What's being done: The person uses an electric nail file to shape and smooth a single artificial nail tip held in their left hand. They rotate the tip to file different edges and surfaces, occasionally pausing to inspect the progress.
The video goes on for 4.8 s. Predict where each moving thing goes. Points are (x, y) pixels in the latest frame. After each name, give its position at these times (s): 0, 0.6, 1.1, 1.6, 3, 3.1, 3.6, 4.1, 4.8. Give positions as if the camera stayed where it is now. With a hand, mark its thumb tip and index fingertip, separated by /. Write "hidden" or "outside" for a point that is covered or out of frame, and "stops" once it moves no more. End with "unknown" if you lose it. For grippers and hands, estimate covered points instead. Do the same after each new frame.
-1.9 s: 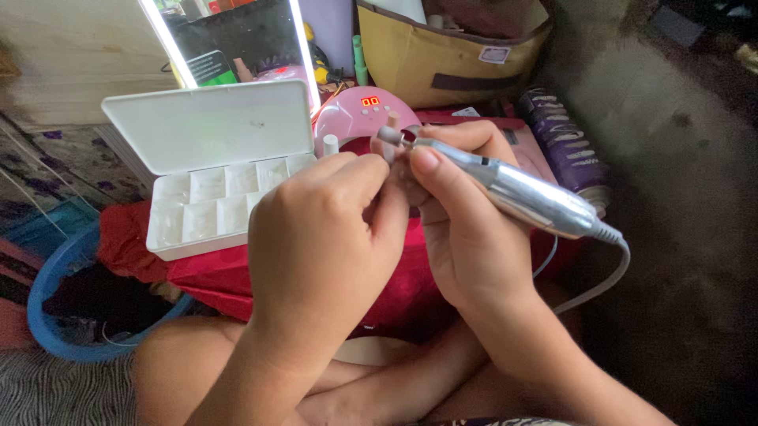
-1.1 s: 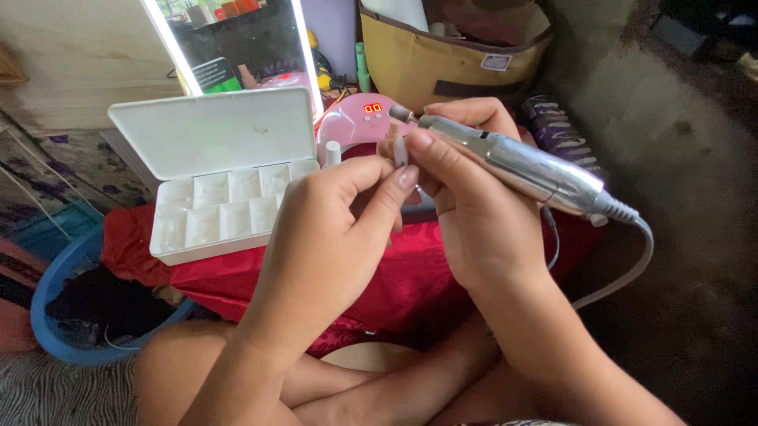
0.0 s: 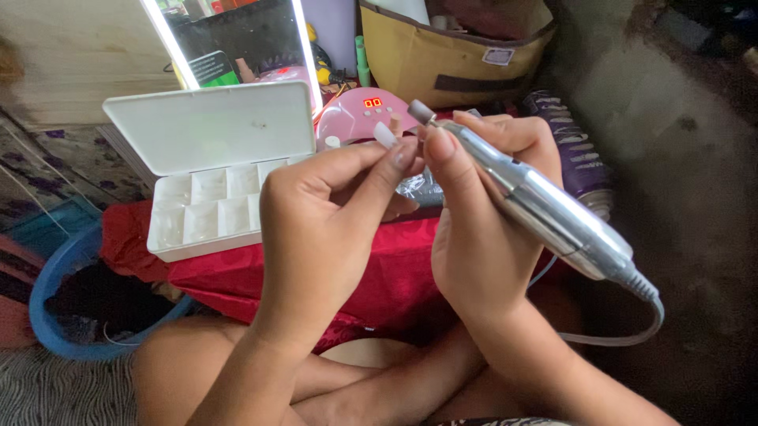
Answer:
silver electric nail file: (535, 202) (512, 215) (509, 214) (520, 208) (498, 226) (497, 226) (509, 229) (487, 232) (490, 228)
left hand: (403, 153)/(415, 147) (397, 147)/(395, 132) (400, 156)/(405, 134) (407, 153)/(407, 142) (393, 161)/(399, 159) (395, 160)/(397, 158) (400, 160)/(401, 158) (395, 161)/(400, 154) (395, 159)/(398, 161)
right hand: (441, 138)/(467, 140) (406, 148)/(441, 152) (404, 146)/(437, 150) (412, 144)/(449, 146) (400, 151)/(447, 158) (400, 152)/(448, 157) (410, 154)/(460, 154) (388, 164)/(438, 157) (395, 155)/(441, 155)

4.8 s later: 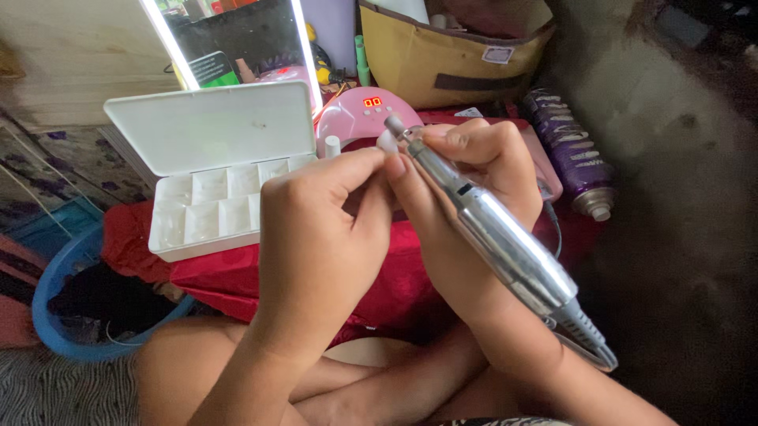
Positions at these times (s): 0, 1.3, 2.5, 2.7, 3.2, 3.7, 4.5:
silver electric nail file: (488, 226) (500, 227) (510, 220) (506, 236) (513, 223) (502, 222) (503, 221)
left hand: (393, 158)/(395, 160) (395, 159)/(397, 159) (404, 164)/(397, 169) stops
right hand: (393, 154)/(439, 153) (403, 155)/(449, 160) (417, 156)/(459, 148) (405, 167)/(454, 163) (416, 161)/(455, 146) (412, 151)/(449, 157) (410, 156)/(450, 159)

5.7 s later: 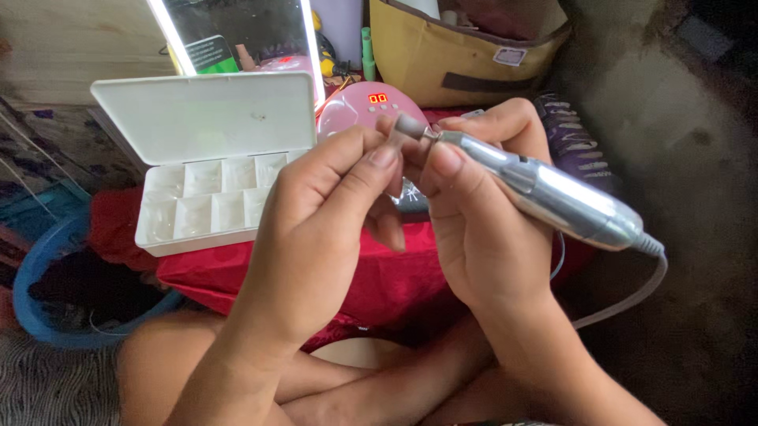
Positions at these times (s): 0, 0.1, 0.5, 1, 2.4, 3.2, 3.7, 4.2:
silver electric nail file: (541, 192) (540, 194) (552, 195) (542, 198) (553, 199) (540, 201) (542, 184) (521, 158)
translucent artificial nail tip: (396, 137) (399, 132) (406, 136) (407, 140) (405, 134) (409, 134) (409, 144) (369, 127)
left hand: (386, 152)/(423, 155) (386, 152)/(417, 169) (382, 152)/(399, 197) (377, 153)/(404, 185) (382, 151)/(407, 179) (381, 156)/(385, 183) (381, 157)/(385, 189) (350, 151)/(356, 176)
right hand: (447, 158)/(466, 149) (449, 154)/(469, 145) (458, 151)/(487, 132) (448, 152)/(472, 142) (458, 158)/(479, 143) (448, 167)/(472, 156) (472, 159)/(479, 153) (510, 103)/(481, 129)

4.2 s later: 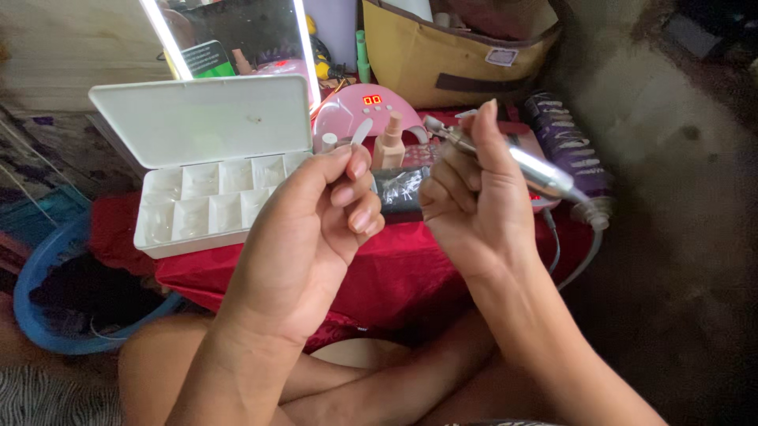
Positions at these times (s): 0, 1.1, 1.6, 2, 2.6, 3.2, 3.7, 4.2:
silver electric nail file: (512, 160) (491, 178) (497, 175) stops
translucent artificial nail tip: (361, 131) (392, 135) (385, 132) (389, 139) (389, 135) (385, 138) stops
left hand: (343, 155)/(350, 178) (366, 155)/(391, 172) (363, 156)/(381, 174) (367, 157)/(392, 166) (364, 148)/(387, 174) (361, 157)/(380, 168) (364, 154)/(387, 171) (369, 157)/(372, 180)
right hand: (500, 106)/(472, 132) (456, 162)/(446, 187) (464, 153)/(458, 153) (461, 147)/(458, 157) (467, 154)/(462, 168) (476, 150)/(467, 153) (474, 155)/(467, 158) (458, 158)/(465, 154)

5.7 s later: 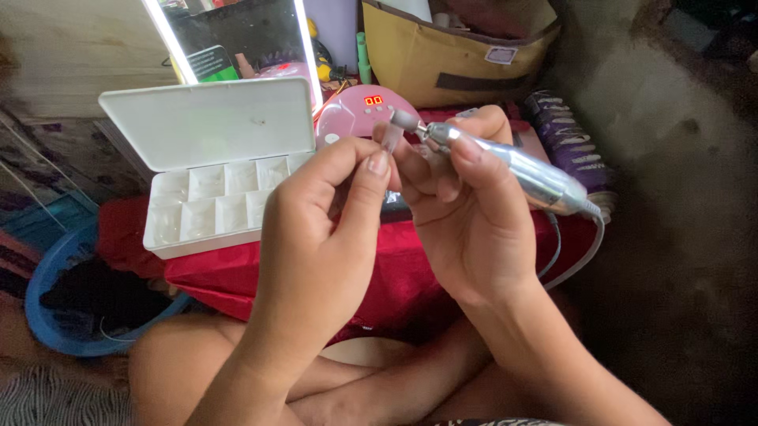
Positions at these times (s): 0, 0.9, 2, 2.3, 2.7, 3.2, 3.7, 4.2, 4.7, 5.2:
silver electric nail file: (502, 166) (509, 167) (502, 178) (507, 182) (509, 188) (500, 195) (498, 196) (496, 198) (504, 177) (503, 190)
translucent artificial nail tip: (391, 137) (391, 141) (382, 148) (381, 149) (383, 151) (381, 157) (379, 153) (378, 150) (385, 143) (382, 138)
left hand: (385, 157)/(393, 186) (382, 162)/(381, 173) (378, 171)/(363, 183) (375, 175)/(360, 189) (378, 180)/(363, 193) (375, 181)/(363, 198) (373, 182)/(365, 197) (373, 180)/(362, 198) (380, 173)/(364, 190) (382, 164)/(372, 181)
right hand: (468, 140)/(466, 139) (472, 144)/(469, 140) (447, 163)/(457, 147) (446, 168)/(459, 146) (435, 165)/(456, 145) (423, 173)/(452, 153) (419, 168)/(447, 157) (418, 175)/(446, 157) (446, 149)/(460, 153) (434, 158)/(461, 137)

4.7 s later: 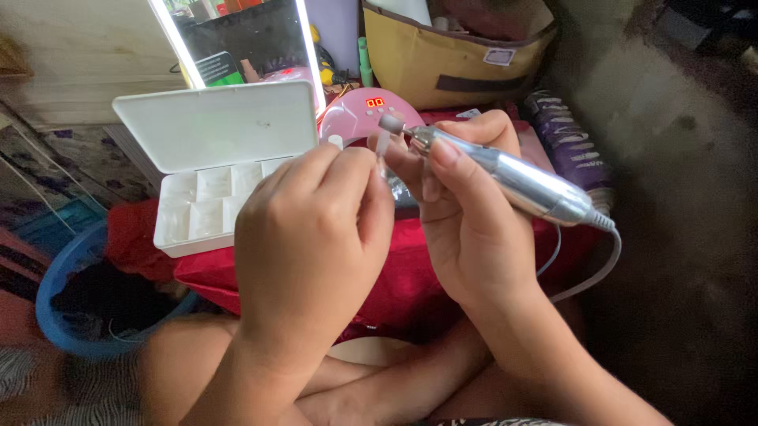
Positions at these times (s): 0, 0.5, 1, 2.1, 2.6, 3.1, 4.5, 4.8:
silver electric nail file: (500, 174) (499, 187) (515, 171) (511, 164) (511, 158) (512, 168) (500, 163) (498, 163)
translucent artificial nail tip: (383, 142) (379, 137) (389, 133) (401, 133) (394, 120) (394, 135) (397, 148) (400, 153)
left hand: (378, 172)/(363, 188) (379, 163)/(370, 179) (385, 156)/(385, 164) (396, 155)/(412, 194) (373, 149)/(407, 163) (373, 157)/(395, 184) (365, 167)/(382, 197) (367, 169)/(384, 199)
right hand: (442, 147)/(456, 151) (431, 157)/(457, 136) (469, 142)/(470, 134) (482, 133)/(473, 152) (494, 142)/(481, 153) (481, 152)/(478, 153) (489, 148)/(475, 169) (487, 148)/(472, 174)

